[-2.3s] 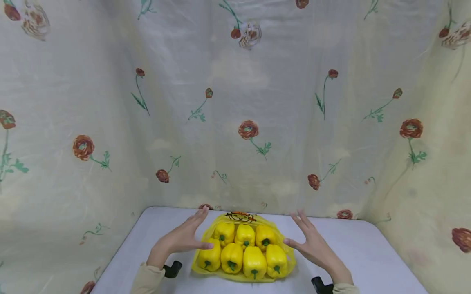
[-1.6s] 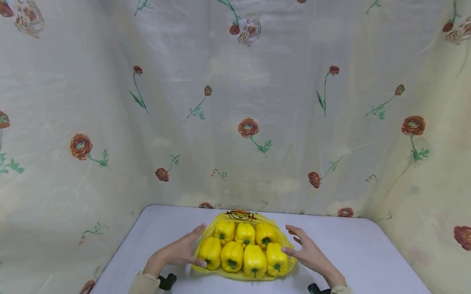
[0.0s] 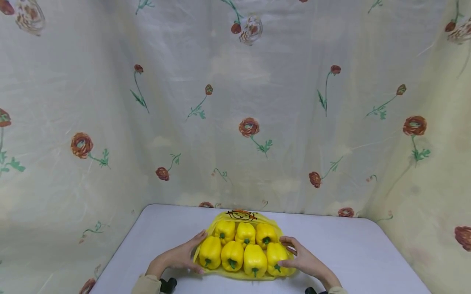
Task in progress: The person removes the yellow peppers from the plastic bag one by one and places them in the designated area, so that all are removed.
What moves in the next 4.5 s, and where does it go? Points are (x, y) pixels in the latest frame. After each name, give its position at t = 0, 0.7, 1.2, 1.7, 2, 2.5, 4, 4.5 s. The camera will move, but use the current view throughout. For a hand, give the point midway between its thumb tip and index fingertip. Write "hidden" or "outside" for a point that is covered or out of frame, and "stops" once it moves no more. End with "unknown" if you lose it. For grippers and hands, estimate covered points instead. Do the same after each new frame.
yellow bell pepper: (277, 259) (278, 258) (277, 258) (277, 259) (277, 259) (278, 258) (286, 250) (293, 247)
right hand: (281, 241) (280, 242) (279, 245) (279, 246) (279, 247) (280, 245) (288, 237) (294, 234)

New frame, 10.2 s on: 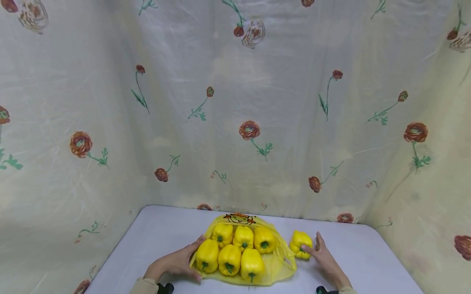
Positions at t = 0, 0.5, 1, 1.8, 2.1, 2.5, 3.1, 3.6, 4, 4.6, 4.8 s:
right hand: (310, 232) (311, 232) (314, 233) (311, 226) (304, 224) (296, 224) (284, 229) (275, 234) (269, 238) (264, 244) (262, 246)

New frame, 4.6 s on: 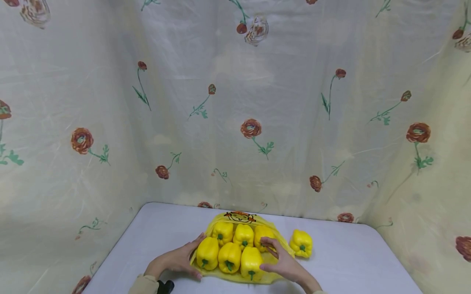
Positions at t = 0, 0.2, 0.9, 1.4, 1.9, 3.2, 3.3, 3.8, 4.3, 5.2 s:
yellow bell pepper: (252, 263) (252, 263) (252, 263) (253, 266) (253, 266) (256, 262) (257, 261) (260, 258) (266, 255) (278, 246)
right hand: (264, 243) (262, 244) (258, 249) (256, 252) (256, 252) (260, 248) (260, 248) (263, 245) (268, 241) (280, 234)

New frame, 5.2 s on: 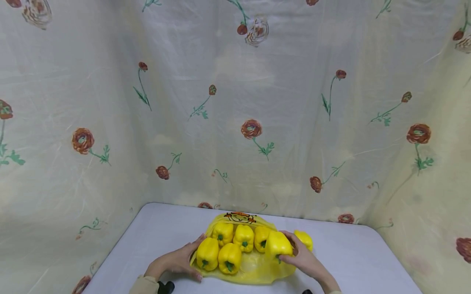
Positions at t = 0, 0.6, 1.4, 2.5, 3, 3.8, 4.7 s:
yellow bell pepper: (278, 247) (290, 242) (309, 238) (327, 240) (329, 243) (328, 249) (324, 253)
right hand: (280, 235) (291, 230) (309, 227) (326, 230) (329, 232) (328, 238) (325, 242)

